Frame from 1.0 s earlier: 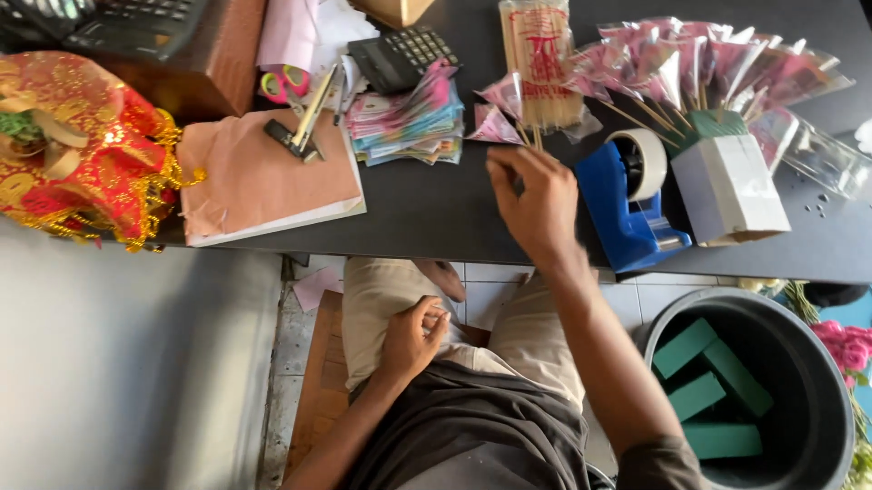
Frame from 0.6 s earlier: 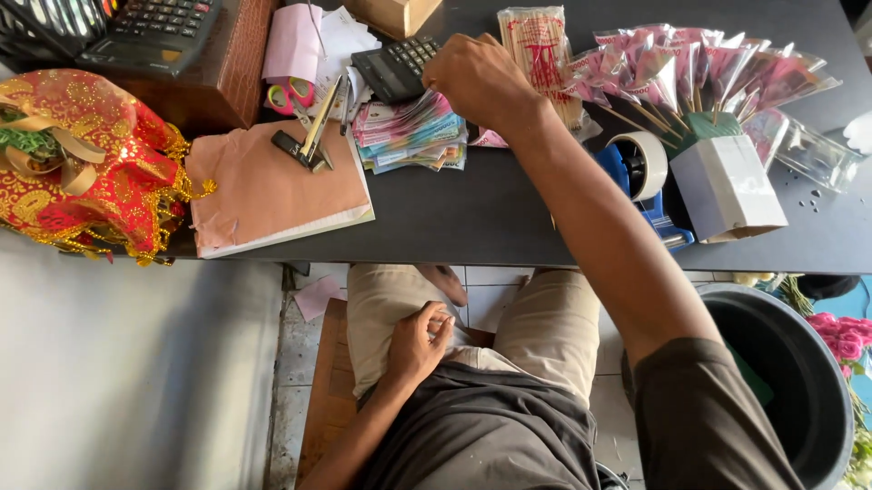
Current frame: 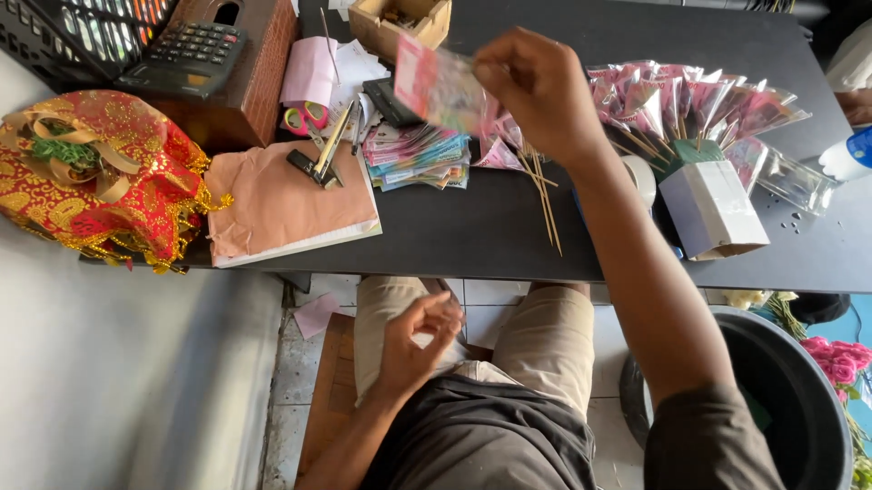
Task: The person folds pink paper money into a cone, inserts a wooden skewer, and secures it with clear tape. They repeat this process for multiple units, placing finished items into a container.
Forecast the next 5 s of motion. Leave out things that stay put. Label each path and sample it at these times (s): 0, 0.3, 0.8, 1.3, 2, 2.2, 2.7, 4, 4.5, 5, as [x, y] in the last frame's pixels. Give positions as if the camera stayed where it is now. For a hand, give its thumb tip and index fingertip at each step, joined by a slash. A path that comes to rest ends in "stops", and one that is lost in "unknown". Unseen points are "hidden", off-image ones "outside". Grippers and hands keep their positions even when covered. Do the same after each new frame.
pink banknote in clear sleeve: [443, 86] [458, 260] [477, 274] [520, 294] [511, 289] [519, 290] [508, 296] [485, 268] [431, 304] [441, 310]
wooden skewer: [546, 204] [546, 204] [546, 204] [546, 204] [546, 204] [546, 204] [546, 204] [546, 204] [550, 193] [544, 186]
left hand: [454, 325]/[451, 296] [454, 294]/[466, 265] [464, 285]/[458, 240] [521, 308]/[535, 317] [507, 309]/[520, 291] [469, 293]/[490, 269] [513, 294]/[522, 288] [483, 288]/[483, 306] [440, 319]/[441, 315] [449, 323]/[450, 311]
right hand: [480, 73]/[476, 76] [510, 227]/[502, 213] [512, 281]/[510, 272] [531, 291]/[529, 291] [526, 287]/[524, 285] [531, 287]/[529, 287] [527, 291]/[522, 288] [489, 309]/[498, 304] [556, 227]/[564, 231] [546, 209]/[552, 210]

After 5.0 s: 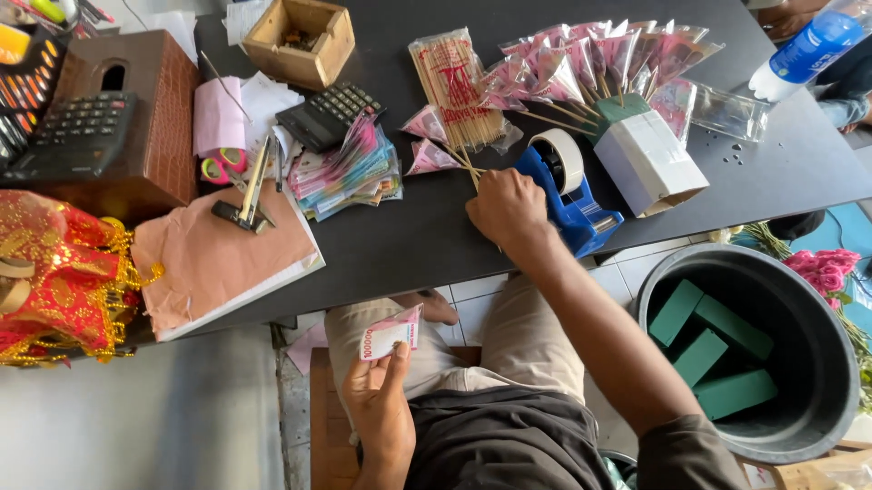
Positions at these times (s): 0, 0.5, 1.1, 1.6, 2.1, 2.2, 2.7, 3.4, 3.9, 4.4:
pink banknote in clear sleeve: [391, 335] [388, 329] [388, 327] [426, 333] [439, 336] [439, 336] [433, 324] [441, 328] [440, 327] [418, 320]
wooden skewer: [476, 181] [522, 170] [473, 208] [522, 234] [524, 240] [525, 241] [526, 244] [528, 248] [526, 249] [516, 260]
left hand: [401, 346]/[401, 334] [396, 338]/[398, 324] [397, 336]/[393, 322] [438, 340]/[437, 332] [449, 345]/[450, 330] [448, 346]/[448, 333] [444, 340]/[438, 322] [449, 341]/[446, 324] [453, 340]/[449, 328] [436, 330]/[425, 315]
right hand: [484, 203]/[492, 202] [551, 165]/[540, 163] [453, 234]/[452, 234] [483, 276]/[482, 273] [494, 279]/[490, 275] [494, 278]/[489, 276] [493, 279]/[489, 274] [497, 282]/[494, 281] [492, 281]/[492, 285] [510, 290]/[508, 272]

